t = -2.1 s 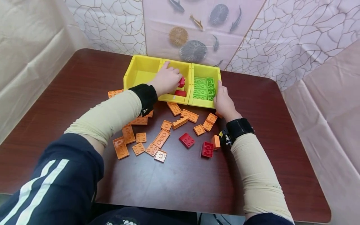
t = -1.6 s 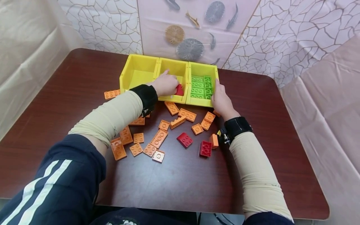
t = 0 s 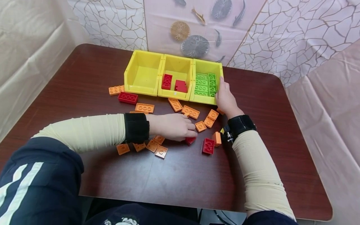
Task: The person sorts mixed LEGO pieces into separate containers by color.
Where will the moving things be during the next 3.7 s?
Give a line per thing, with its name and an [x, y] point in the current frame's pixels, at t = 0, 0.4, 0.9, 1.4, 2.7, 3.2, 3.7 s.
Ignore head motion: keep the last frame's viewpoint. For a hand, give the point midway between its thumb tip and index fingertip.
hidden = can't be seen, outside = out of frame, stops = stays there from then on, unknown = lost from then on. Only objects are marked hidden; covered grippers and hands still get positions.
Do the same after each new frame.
small red brick: [190, 139] [182, 74] [181, 74] [183, 81] [181, 83] stops
small red brick: [208, 146] [208, 146] [208, 146] [208, 146] [208, 146] [209, 148] [190, 98]
left hand: [195, 135] [186, 77] [182, 71] [186, 77] [210, 135] [213, 146] [195, 102]

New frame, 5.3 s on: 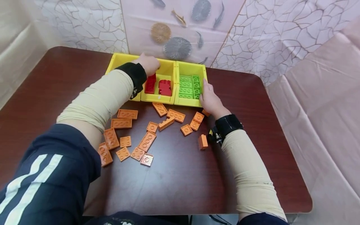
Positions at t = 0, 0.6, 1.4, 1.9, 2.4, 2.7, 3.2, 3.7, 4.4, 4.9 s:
long red brick: [108, 103] [108, 103] [109, 105] [113, 100] [162, 69] [167, 73] [167, 78] [166, 78] [162, 75] [162, 75]

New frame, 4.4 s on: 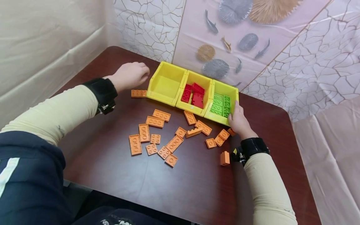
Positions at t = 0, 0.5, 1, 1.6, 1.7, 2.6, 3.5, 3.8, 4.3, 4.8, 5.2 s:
long orange plate: [139, 94] [141, 93] [141, 93] [142, 93] [141, 92] [144, 85] [165, 87] [171, 90] [173, 92] [174, 96] [174, 96]
left hand: [152, 78] [144, 92] [144, 94] [146, 94] [145, 93] [149, 87] [168, 90] [173, 92] [175, 95] stops

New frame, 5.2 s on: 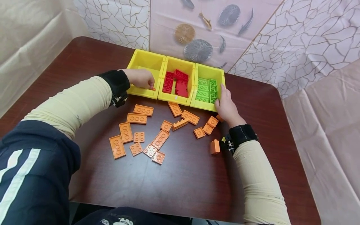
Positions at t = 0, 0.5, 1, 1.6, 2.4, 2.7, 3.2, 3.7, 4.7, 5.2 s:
long orange plate: [143, 110] [143, 110] [143, 110] [145, 111] [146, 106] [146, 97] [148, 90] stops
left hand: [154, 89] [155, 86] [149, 106] [149, 113] [148, 109] [148, 102] [151, 94] [152, 89] [153, 89] [155, 89]

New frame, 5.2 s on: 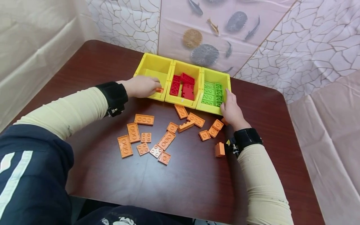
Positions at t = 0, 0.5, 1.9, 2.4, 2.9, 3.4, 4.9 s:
long orange plate: [145, 119] [145, 119] [151, 88] [159, 81] [160, 82] [159, 86] [154, 86]
left hand: [163, 91] [152, 112] [156, 92] [162, 84] [163, 83] [161, 86] [149, 107]

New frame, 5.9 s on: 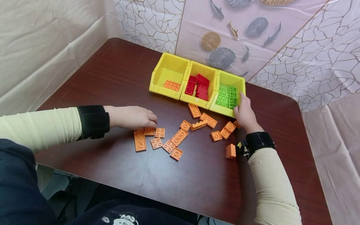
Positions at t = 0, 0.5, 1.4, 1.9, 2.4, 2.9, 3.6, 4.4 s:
long orange plate: [150, 129] [154, 122] [176, 81] [177, 81] [177, 82] [176, 83] stops
left hand: [155, 129] [158, 122] [177, 84] [179, 83] [179, 84] [180, 84] [177, 88] [148, 134]

